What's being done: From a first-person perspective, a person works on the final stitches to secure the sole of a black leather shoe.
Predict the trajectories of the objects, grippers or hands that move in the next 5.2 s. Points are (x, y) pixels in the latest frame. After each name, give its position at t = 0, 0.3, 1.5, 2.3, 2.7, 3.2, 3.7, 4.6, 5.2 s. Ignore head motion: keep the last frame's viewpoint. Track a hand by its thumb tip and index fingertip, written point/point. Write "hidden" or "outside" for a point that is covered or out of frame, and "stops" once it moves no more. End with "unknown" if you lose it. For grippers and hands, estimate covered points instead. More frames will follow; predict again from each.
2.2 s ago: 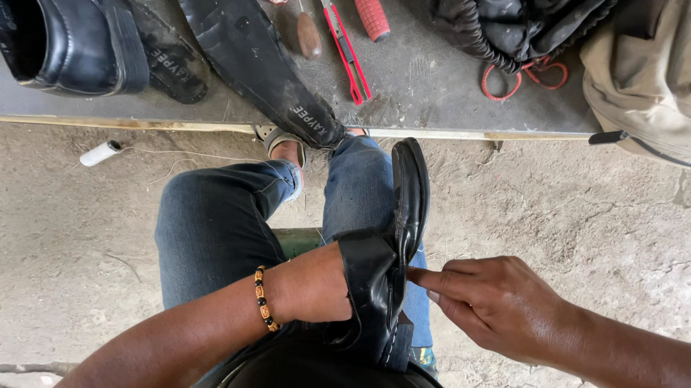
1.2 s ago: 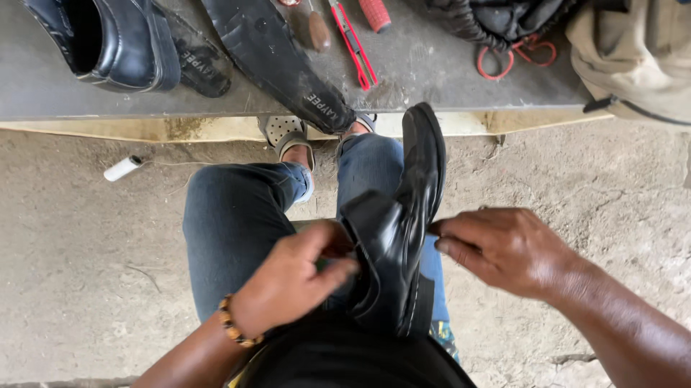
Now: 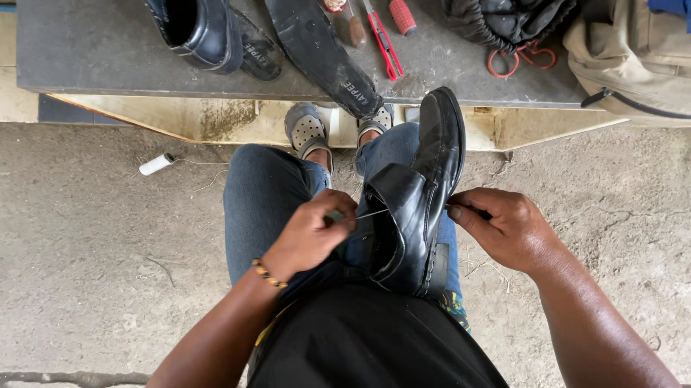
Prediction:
black leather shoe: (417, 199) (415, 202) (404, 200) (406, 202) (406, 202) (406, 202) (406, 202) (406, 202) (388, 206)
wooden-handled stitching awl: (453, 207) (447, 204) (502, 232) (478, 217) (471, 219) (633, 250) (484, 230) (481, 222) (473, 240)
white thread: (369, 214) (298, 188) (461, 206) (344, 209) (343, 210) (357, 217) (360, 226) (357, 239) (438, 241)
left hand: (354, 232)/(354, 228) (365, 235)/(374, 230) (380, 232)/(383, 231) (329, 222)/(332, 219) (326, 220)/(329, 218) (317, 233)/(314, 242) (364, 248)/(365, 243) (356, 258)/(336, 277) (372, 231)/(375, 218)
right hand: (449, 214)/(446, 210) (449, 214)/(454, 220) (513, 219)/(479, 235) (473, 223)/(466, 216) (465, 227)/(457, 223) outside (484, 212)/(448, 191) (453, 236)/(446, 209) (470, 254)/(459, 228)

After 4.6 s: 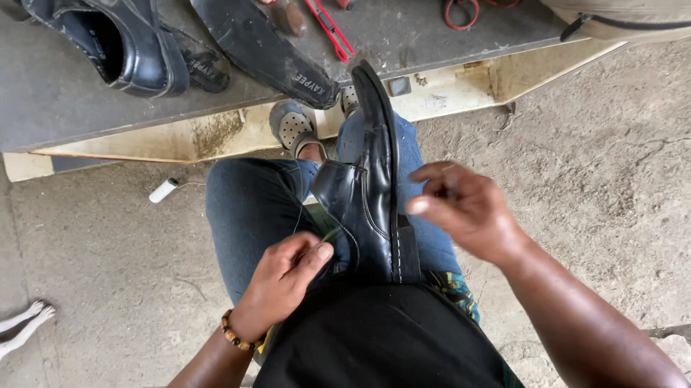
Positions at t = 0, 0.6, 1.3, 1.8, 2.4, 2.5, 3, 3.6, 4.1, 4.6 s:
black leather shoe: (367, 189) (356, 193) (355, 193) (360, 193) (382, 193) (383, 192) (382, 171) (385, 162) (389, 181) (388, 186)
wooden-handled stitching awl: (448, 194) (447, 213) (414, 208) (421, 202) (427, 200) (427, 198) (416, 199) (416, 180) (417, 195) (421, 196)
white thread: (329, 234) (415, 220) (376, 190) (424, 224) (424, 224) (424, 224) (424, 224) (218, 117) (322, 210) (341, 204)
left hand: (329, 253)/(315, 275) (342, 223)/(344, 209) (343, 223)/(342, 209) (344, 249)/(353, 222) (377, 231)/(389, 227) (381, 231)/(394, 228) (402, 217)/(396, 212) (391, 196)/(400, 194) (291, 233)/(291, 226) (322, 226)/(320, 220)
right hand: (417, 215)/(414, 186) (445, 228)/(432, 203) (405, 214)/(385, 195) (423, 211)/(401, 198) (448, 207)/(419, 201) (444, 203)/(414, 199) (442, 214)/(408, 204) (419, 188)/(407, 189) (424, 201)/(431, 205) (424, 204)/(425, 206)

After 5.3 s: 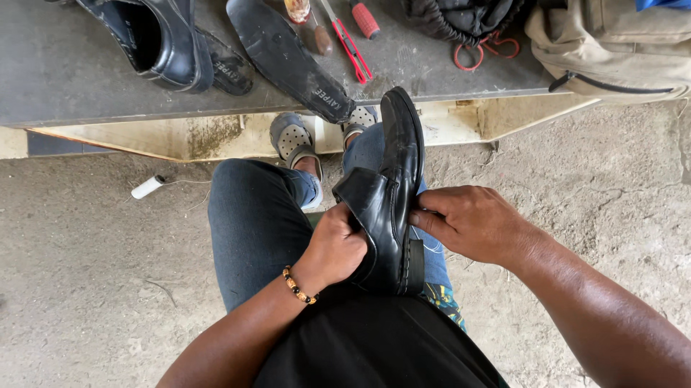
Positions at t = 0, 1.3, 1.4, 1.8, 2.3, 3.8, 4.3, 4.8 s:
black leather shoe: (389, 202) (378, 201) (378, 201) (371, 201) (371, 199) (373, 197) (367, 200) (375, 202)
wooden-handled stitching awl: (419, 209) (444, 229) (441, 226) (443, 232) (431, 222) (488, 220) (481, 237) (430, 222)
white thread: (189, 181) (410, 212) (410, 211) (408, 203) (408, 206) (413, 196) (434, 202) (410, 206)
left hand: (372, 226)/(382, 225) (337, 249)/(343, 238) (334, 248)/(340, 236) (327, 247)/(335, 240) (328, 265)/(339, 257) (383, 252)/(382, 238) (369, 252)/(375, 248) (345, 245)/(337, 265)
right hand: (414, 222)/(435, 225) (442, 234)/(426, 240) (439, 237)/(427, 235) (439, 225)/(427, 229) (399, 245)/(416, 230) (486, 210)/(488, 171) (467, 219)/(455, 231) (392, 241)/(420, 235)

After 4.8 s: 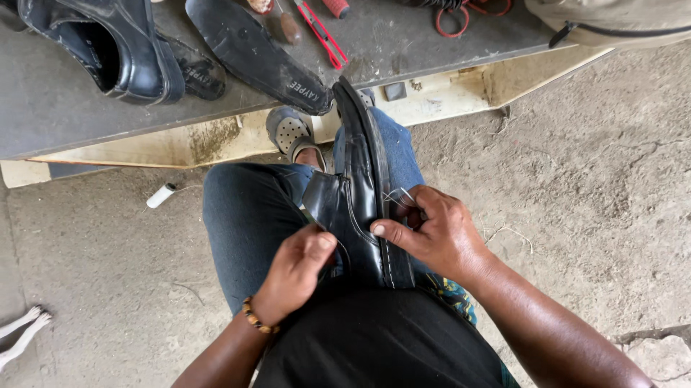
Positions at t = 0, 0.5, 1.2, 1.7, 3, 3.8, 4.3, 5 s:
black leather shoe: (358, 194) (359, 195) (358, 192) (357, 189) (359, 192) (386, 188) (387, 185) (384, 180)
wooden-handled stitching awl: (417, 210) (413, 210) (479, 191) (438, 223) (416, 216) (417, 217) (412, 211) (406, 198)
white thread: (395, 195) (393, 204) (399, 194) (398, 198) (400, 195) (215, 142) stops
left hand: (329, 243)/(325, 264) (329, 256)/(328, 257) (263, 223)/(264, 228) (362, 242)/(361, 218) (344, 245)/(359, 239) (389, 229)/(396, 223) (384, 232)/(395, 220) (374, 216)/(391, 193)
right hand: (377, 235)/(408, 225) (376, 234)/(409, 231) (457, 186)/(457, 178) (431, 241)/(414, 211) (427, 227)/(402, 213) (441, 227)/(416, 219) (428, 222)/(405, 216) (409, 210)/(415, 211)

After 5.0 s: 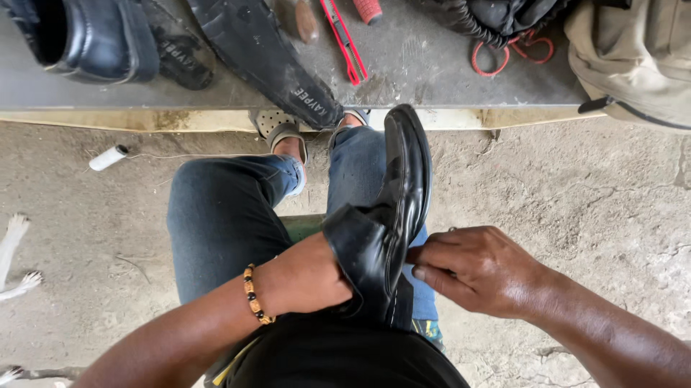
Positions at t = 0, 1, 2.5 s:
wooden-handled stitching awl: (415, 259) (420, 273) (407, 273)
white thread: (194, 155) (320, 222) (99, 225)
left hand: (378, 275)/(400, 251) (271, 269)/(271, 263) (360, 284)/(374, 275)
right hand: (418, 277)/(421, 274) (423, 283)/(415, 279) (397, 293)/(419, 296)

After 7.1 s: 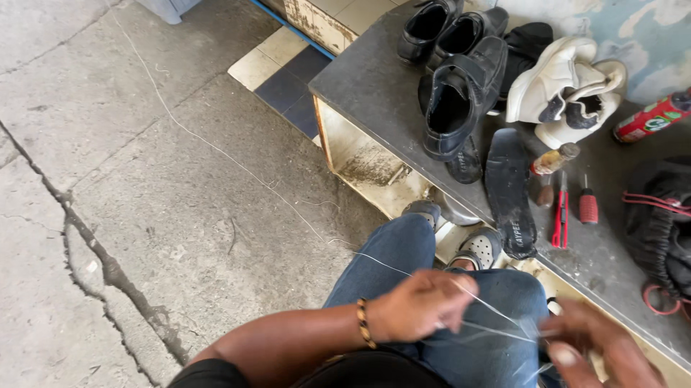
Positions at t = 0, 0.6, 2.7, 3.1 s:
wooden-handled stitching awl: (551, 339) outside hidden hidden
white thread: (373, 259) (428, 280) (346, 257) (365, 255)
left hand: (473, 292)/(452, 325) (417, 248)/(406, 278) (408, 296)/(379, 304) (403, 298)/(413, 289)
right hand: (546, 345)/(554, 301) outside (541, 334)/(546, 329) (535, 365)/(535, 358)

